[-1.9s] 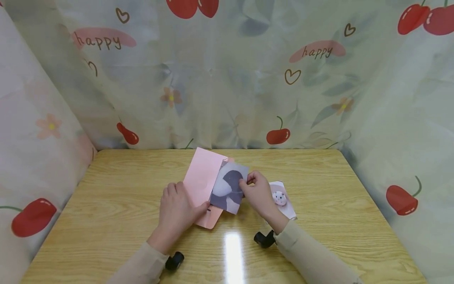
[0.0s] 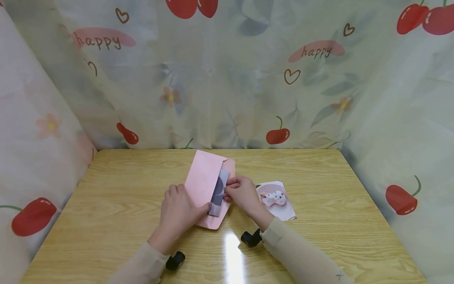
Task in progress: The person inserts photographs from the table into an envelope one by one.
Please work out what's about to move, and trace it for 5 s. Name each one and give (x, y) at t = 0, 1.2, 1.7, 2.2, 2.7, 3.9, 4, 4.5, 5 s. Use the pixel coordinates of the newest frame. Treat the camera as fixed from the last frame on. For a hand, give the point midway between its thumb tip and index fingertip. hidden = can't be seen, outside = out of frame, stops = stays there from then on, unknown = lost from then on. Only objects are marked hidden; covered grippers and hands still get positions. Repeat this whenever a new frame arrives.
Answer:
right hand: (226, 185) (222, 183) (237, 176) (259, 178) (275, 182) (277, 189) (277, 190) (277, 189) (277, 185)

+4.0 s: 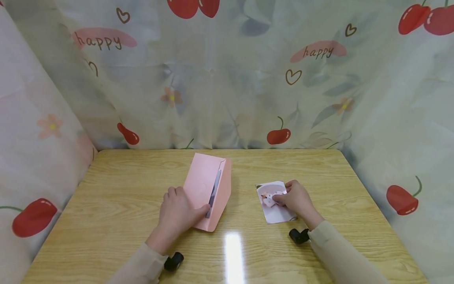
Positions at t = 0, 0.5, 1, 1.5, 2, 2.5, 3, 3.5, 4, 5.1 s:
pale pink photograph of white plush toys: (275, 202) (275, 200) (274, 199) (265, 182) (259, 170) (248, 170) (239, 174) (232, 183) (227, 188) (221, 190)
right hand: (278, 190) (279, 190) (278, 185) (274, 173) (269, 166) (258, 167) (250, 172) (244, 179) (239, 183) (234, 183)

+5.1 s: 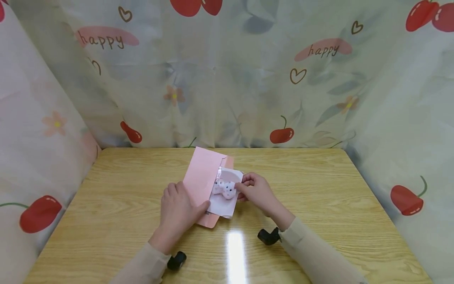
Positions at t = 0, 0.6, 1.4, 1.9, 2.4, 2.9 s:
pink envelope: (204, 185) (206, 186) (211, 190) (203, 190) (198, 196) (200, 199)
pale pink photograph of white plush toys: (224, 191) (221, 193) (220, 193) (211, 191) (205, 196) (206, 197)
left hand: (197, 193) (198, 194) (201, 199) (193, 198) (189, 202) (197, 192)
right hand: (237, 183) (233, 183) (224, 182) (230, 177) (246, 176) (249, 179)

